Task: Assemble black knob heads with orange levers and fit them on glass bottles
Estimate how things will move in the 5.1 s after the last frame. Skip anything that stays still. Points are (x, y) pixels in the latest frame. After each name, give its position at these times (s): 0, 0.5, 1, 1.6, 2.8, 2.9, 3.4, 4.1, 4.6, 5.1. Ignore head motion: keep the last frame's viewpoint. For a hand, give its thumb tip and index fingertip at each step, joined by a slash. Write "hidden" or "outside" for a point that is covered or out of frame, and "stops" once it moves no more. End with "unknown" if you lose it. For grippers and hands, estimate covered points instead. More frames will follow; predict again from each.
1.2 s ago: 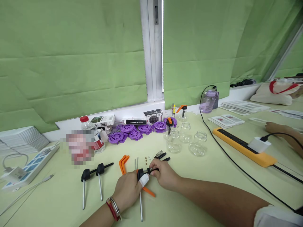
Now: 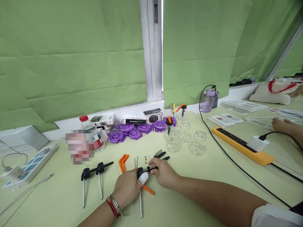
black spray head with metal nozzle: (140, 172) (134, 179) (133, 181) (133, 180) (133, 174) (133, 174) (132, 171) (133, 172) stops
orange lever: (148, 189) (140, 200) (140, 201) (140, 200) (139, 196) (139, 196) (136, 193) (135, 194) stops
black plastic pump tube: (151, 168) (150, 176) (147, 179) (150, 177) (151, 173) (151, 173) (151, 172) (160, 149) (161, 147) (155, 144)
left hand: (145, 172)/(138, 182) (141, 182)/(132, 188) (139, 182)/(130, 190) (140, 181)/(130, 189) (140, 176)/(133, 184) (141, 176)/(137, 179) (137, 171)/(138, 175) (138, 173)/(139, 178) stops
right hand: (153, 171)/(149, 167) (152, 178)/(150, 177) (149, 173)/(147, 174) (160, 171)/(149, 173) (156, 174)/(154, 176) (157, 174)/(154, 174) (154, 174)/(154, 174) (168, 150)/(164, 151) (170, 148)/(166, 149) (161, 144)/(159, 145)

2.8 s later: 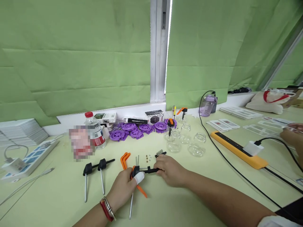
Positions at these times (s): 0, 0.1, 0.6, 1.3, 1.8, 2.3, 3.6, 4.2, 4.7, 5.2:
black plastic pump tube: (153, 170) (154, 170) (153, 169) (161, 148) (162, 146) (156, 143) (153, 149) (166, 166) (168, 165) (170, 165)
left hand: (142, 172)/(135, 180) (144, 172)/(140, 176) (140, 167)/(140, 172) (141, 170)/(141, 175) (143, 170)/(142, 174) (143, 170)/(142, 175) (143, 170)/(143, 171) (143, 169)/(142, 170) (144, 171)/(142, 165) (142, 174)/(143, 174)
right hand: (157, 172)/(156, 173) (159, 172)/(156, 172) (156, 172)/(155, 172) (169, 150)/(165, 151) (171, 148)/(167, 148) (162, 144)/(161, 145) (155, 150)/(151, 149) (170, 167)/(166, 165) (156, 170)/(152, 172) (146, 170)/(147, 177)

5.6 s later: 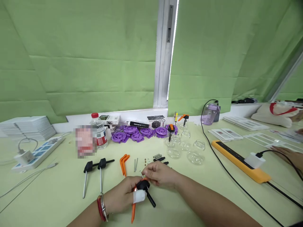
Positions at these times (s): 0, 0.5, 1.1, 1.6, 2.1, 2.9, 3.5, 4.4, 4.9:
black spray head with metal nozzle: (143, 185) (133, 185) (125, 166) (138, 153) (127, 166) (70, 168) (72, 169) (74, 170) (74, 170)
orange lever: (134, 210) (110, 216) (115, 187) (114, 180) (113, 176) (110, 165) stops
thin metal piston rod: (142, 175) hidden hidden (138, 164) stops
clear glass bottle: (170, 139) (170, 139) (170, 139) (170, 139) (170, 139) (170, 140) (147, 150) (124, 222) (127, 213)
black spray head with orange lever: (171, 129) (171, 129) (171, 129) (171, 129) (171, 129) (170, 128) (155, 132) (124, 177) (126, 172)
black plastic pump tube: (170, 137) (170, 137) (170, 137) (170, 137) (170, 137) (169, 138) (148, 147) (124, 214) (126, 207)
left hand: (147, 195)/(141, 196) (138, 199)/(134, 195) (132, 172)/(128, 171) (115, 164)/(117, 165) (131, 172)/(132, 153) (81, 171)/(78, 168) (101, 158)/(98, 144) (130, 182)/(136, 173) (133, 175)/(136, 168)
right hand: (143, 175)/(145, 179) (142, 165)/(140, 168) (135, 170)/(137, 176) (147, 155)/(149, 162) (138, 168)/(139, 174) (169, 131)/(167, 129) (153, 137)/(151, 127) (147, 156)/(154, 167) (146, 156)/(151, 165)

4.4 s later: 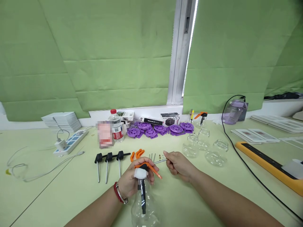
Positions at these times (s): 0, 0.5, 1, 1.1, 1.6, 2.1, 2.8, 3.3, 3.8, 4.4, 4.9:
clear glass bottle: (144, 208) (146, 201) (141, 196) (141, 198) (139, 197) (139, 197) (140, 185) (154, 171) (155, 163) (155, 164) (163, 174)
black spray head with orange lever: (142, 168) (143, 164) (140, 161) (140, 162) (139, 161) (138, 161) (133, 157) (136, 161) (134, 160) (134, 160) (143, 170)
black plastic pump tube: (143, 201) (145, 195) (140, 190) (140, 193) (139, 191) (139, 192) (139, 181) (152, 168) (153, 163) (153, 163) (159, 174)
left hand: (148, 173)/(153, 165) (150, 168)/(152, 161) (146, 164)/(150, 158) (146, 165)/(150, 159) (146, 164)/(149, 158) (145, 164)/(149, 159) (138, 154)/(141, 151) (138, 152)/(140, 155) (134, 149)/(134, 159) (134, 149)/(134, 159) (144, 155)/(145, 165)
right hand: (163, 151)/(170, 162) (162, 151)/(166, 160) (163, 151)/(163, 157) (162, 151)/(165, 159) (162, 151)/(163, 158) (162, 154)/(163, 155) (161, 162)/(161, 164) (158, 159)/(156, 163) (163, 157)/(157, 148) (159, 178)/(154, 151) (172, 188)/(169, 193)

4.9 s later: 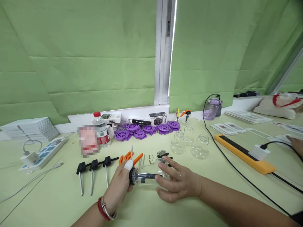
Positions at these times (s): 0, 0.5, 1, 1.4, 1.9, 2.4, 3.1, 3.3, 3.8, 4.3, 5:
clear glass bottle: (152, 176) (195, 157) (188, 152) stops
black spray head with orange lever: (131, 175) (126, 166) (127, 168) (132, 175) (136, 168) (138, 178) (139, 174) (138, 174) (138, 173) (139, 172) (139, 170)
black plastic pump tube: (149, 176) (143, 157) (144, 158) (153, 170) (152, 166) (150, 175) (149, 171) (149, 171) (149, 170) stops
left hand: (133, 159)/(134, 169) (127, 156)/(128, 165) (128, 157)/(128, 164) (135, 161)/(135, 172) (138, 175)/(138, 170) (144, 184)/(136, 187) (146, 177)/(134, 185) (146, 177)/(134, 185) (146, 176)/(134, 183) (146, 176)/(136, 181) (145, 173)/(138, 178)
right hand: (162, 188)/(159, 194) (191, 165)/(199, 152) (185, 159)/(192, 147) (171, 174)/(162, 166) (155, 167)/(158, 176) (154, 176)/(156, 180) (151, 173)/(148, 169) (151, 173)/(149, 169) (151, 172)/(149, 169) (151, 172)/(148, 167) (151, 172)/(148, 165)

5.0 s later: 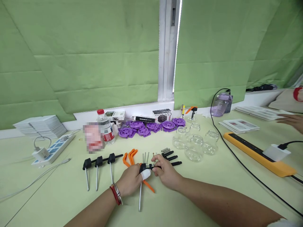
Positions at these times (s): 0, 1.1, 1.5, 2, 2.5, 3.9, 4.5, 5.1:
black spray head with orange lever: (143, 168) (142, 167) (142, 167) (142, 166) (142, 167) (142, 167) (142, 167) (136, 172)
black plastic pump tube: (153, 166) (156, 166) (156, 166) (156, 166) (156, 166) (156, 166) (156, 166) (161, 165)
left hand: (149, 171)/(141, 176) (149, 169)/(141, 176) (149, 168)/(140, 175) (149, 167)/(140, 175) (149, 168)/(141, 176) (150, 167)/(142, 176) (148, 167)/(141, 176) (144, 174)/(134, 181)
right hand: (155, 170)/(152, 164) (154, 168)/(153, 162) (154, 169)/(151, 162) (154, 168)/(152, 164) (154, 168)/(152, 165) (154, 169)/(154, 166) (154, 169)/(154, 165) (160, 165)/(159, 168)

